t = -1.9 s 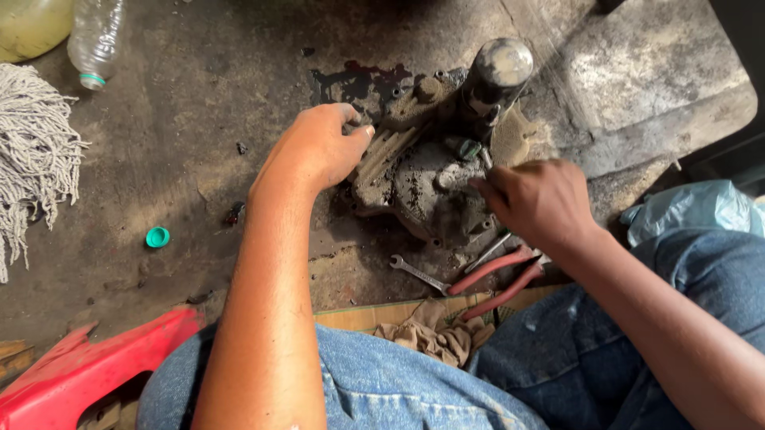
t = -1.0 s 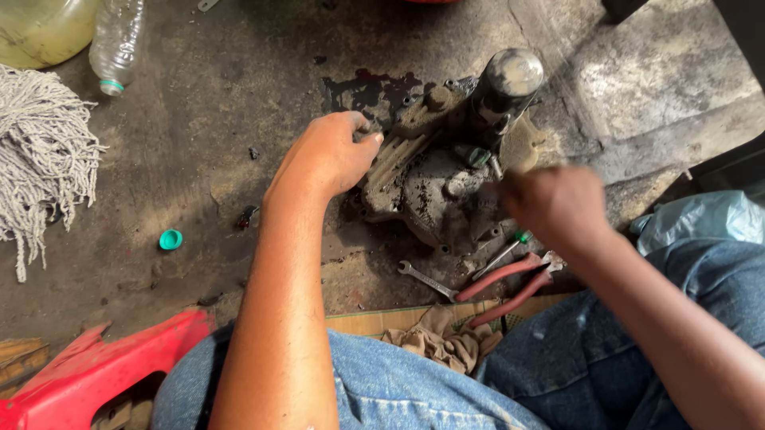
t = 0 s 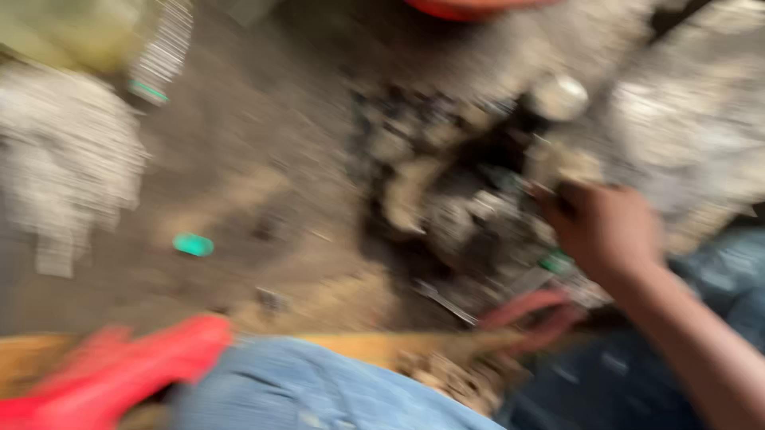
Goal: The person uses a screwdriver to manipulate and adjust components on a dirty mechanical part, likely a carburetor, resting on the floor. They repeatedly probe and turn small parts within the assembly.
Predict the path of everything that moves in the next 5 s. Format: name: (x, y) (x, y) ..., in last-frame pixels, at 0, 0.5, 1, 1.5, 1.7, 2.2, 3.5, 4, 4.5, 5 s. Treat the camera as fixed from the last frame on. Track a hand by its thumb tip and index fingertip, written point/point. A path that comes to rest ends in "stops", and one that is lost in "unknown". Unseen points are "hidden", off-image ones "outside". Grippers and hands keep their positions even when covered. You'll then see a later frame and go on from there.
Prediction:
dark flat metal scraper blade: (548, 206) (558, 201) (555, 208) (533, 216) (532, 219) (533, 215) (539, 218) (542, 218) (546, 218) (510, 237)
left hand: (424, 243)/(406, 215) (453, 246)/(441, 200) (441, 235)/(422, 181) (455, 229)/(429, 175) (452, 226)/(426, 175) (454, 221)/(433, 189) (453, 217)/(434, 181) (455, 217)/(437, 182) (452, 217)/(434, 180) (450, 211)/(436, 142)
right hand: (538, 197)/(561, 209) (532, 202)/(557, 215) (535, 206)/(547, 208) (531, 226)/(530, 208) (528, 226)/(521, 211) (536, 218)/(521, 202) (560, 218)/(529, 206) (546, 233)/(535, 223) (562, 220)/(554, 212) (499, 229)/(523, 240)

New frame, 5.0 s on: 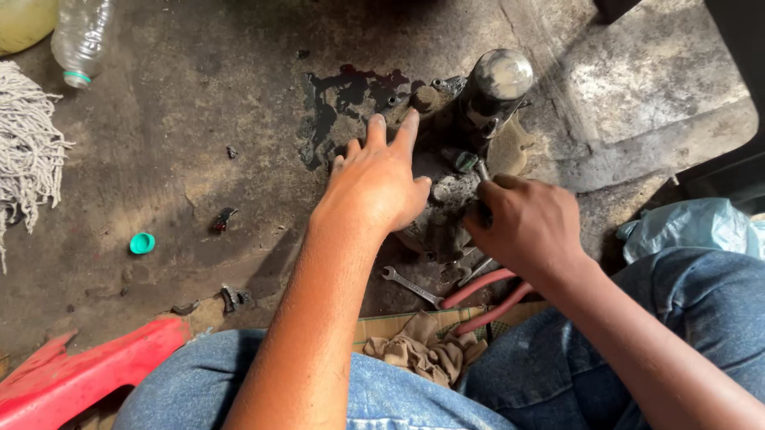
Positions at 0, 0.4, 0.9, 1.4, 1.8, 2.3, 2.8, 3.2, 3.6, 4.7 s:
dark flat metal scraper blade: (483, 211) hidden hidden hidden hidden hidden (505, 190) (491, 196) (489, 187) (508, 183)
left hand: (423, 186)/(407, 112) (426, 182)/(409, 106) (425, 184)/(409, 113) (429, 184)/(412, 115) (428, 185)/(412, 120) (425, 186)/(408, 125) (429, 179)/(408, 138) (428, 179)/(408, 142) (432, 179)/(409, 160) (426, 179)/(406, 156)
right hand: (472, 204)/(495, 215) (491, 193)/(502, 198) (508, 188)/(498, 196) (505, 202)/(497, 205) (514, 197)/(501, 199) (505, 186)/(498, 191) (489, 197)/(494, 189) (485, 195)/(486, 186) (483, 189)/(491, 184) (499, 178)/(509, 185)

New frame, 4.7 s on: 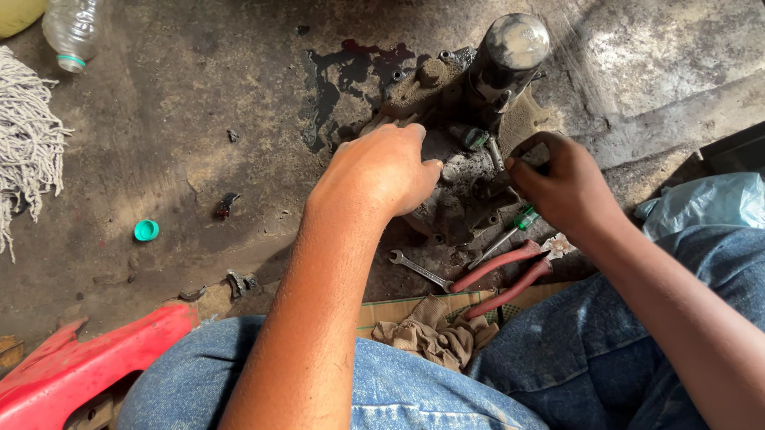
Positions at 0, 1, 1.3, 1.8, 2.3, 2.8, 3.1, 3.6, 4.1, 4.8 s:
dark flat metal scraper blade: (516, 168) (498, 165) (515, 154) (515, 154) (493, 158) (568, 108) (571, 110) (574, 107) (537, 143) (516, 159)
right hand: (506, 164)/(517, 171) (484, 174)/(492, 175) (503, 150)/(514, 158) (501, 154)/(510, 160) (480, 170)/(487, 165) (561, 114)/(544, 124) (566, 105)/(560, 121) (584, 104)/(564, 110) (531, 150)/(538, 139) (533, 162)/(505, 151)

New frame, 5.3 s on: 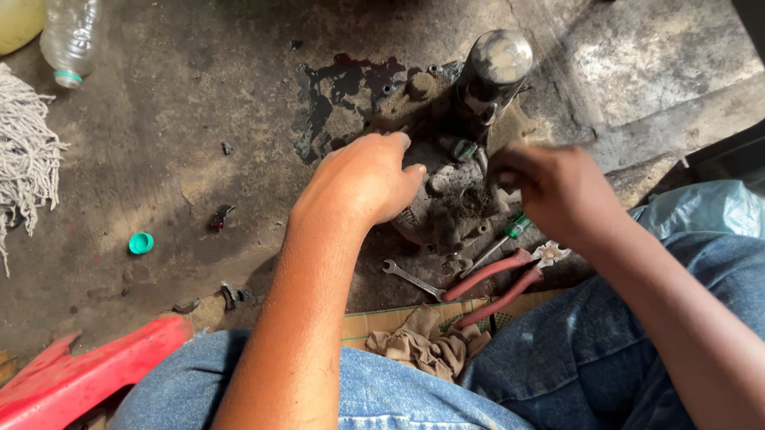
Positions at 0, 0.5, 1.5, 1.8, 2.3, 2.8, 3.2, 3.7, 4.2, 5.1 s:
dark flat metal scraper blade: (497, 177) (482, 194) (502, 193) (537, 146) (526, 175) (508, 187) (495, 183) (516, 162) (521, 160) (519, 178)
right hand: (505, 173)/(493, 170) (514, 191)/(482, 191) (508, 191)/(493, 186) (543, 141)/(535, 135) (532, 172)/(528, 172) (533, 195)/(502, 189) (520, 183)/(503, 182) (514, 157)/(511, 159) (536, 163)/(524, 159) (514, 172)/(507, 167)

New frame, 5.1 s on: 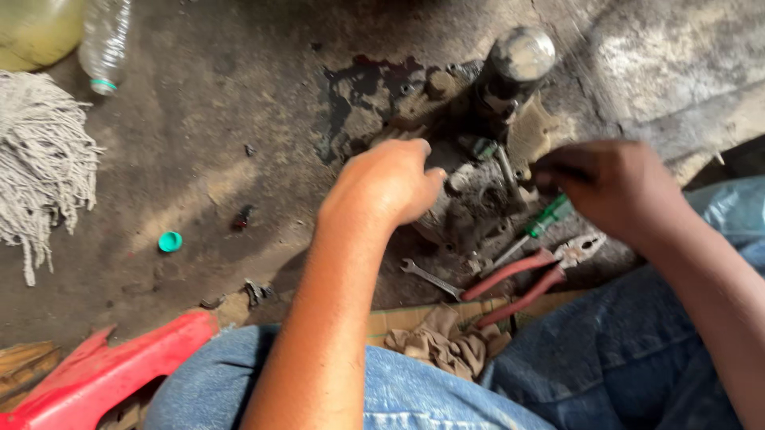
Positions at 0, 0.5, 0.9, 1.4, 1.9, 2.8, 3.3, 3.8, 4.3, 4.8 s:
dark flat metal scraper blade: (544, 178) (546, 172) (548, 161) (548, 140) (540, 137) (520, 184) (527, 191) (542, 150) (520, 185) (543, 143)
left hand: (437, 171)/(416, 151) (438, 170)/(412, 159) (438, 171)/(413, 155) (435, 171)/(412, 157) (439, 170)/(416, 155) (434, 159)/(412, 151) (434, 158)/(410, 142) (428, 160)/(404, 151) stops
right hand: (539, 172)/(532, 167) (541, 162)/(532, 156) (551, 164)/(558, 149) (563, 134)/(564, 114) (547, 134)/(550, 111) (534, 174)/(519, 173) (548, 187)/(535, 176) (551, 149)/(546, 146) (527, 180)/(520, 171) (549, 142)/(558, 137)

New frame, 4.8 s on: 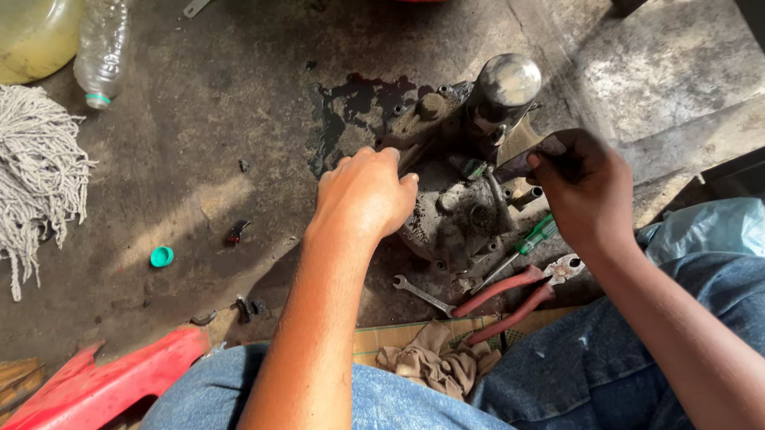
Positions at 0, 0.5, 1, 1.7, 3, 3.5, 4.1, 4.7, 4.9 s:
dark flat metal scraper blade: (526, 160) (511, 175) (517, 174) (517, 157) (512, 158) (506, 157) (539, 132) (512, 146) (508, 147)
left hand: (411, 178)/(388, 171) (417, 178)/(397, 163) (419, 178)/(396, 162) (420, 173)/(398, 160) (425, 173)/(404, 155) (427, 178)/(404, 166) (427, 178)/(405, 159) (422, 172)/(398, 161) (424, 165)/(402, 152)
right hand: (532, 160)/(540, 155) (522, 170)/(515, 158) (532, 168)/(529, 162) (533, 148)/(529, 141) (526, 149)/(520, 145) (524, 152)/(516, 143) (563, 123)/(557, 113) (539, 147)/(519, 135) (539, 157)/(513, 143)

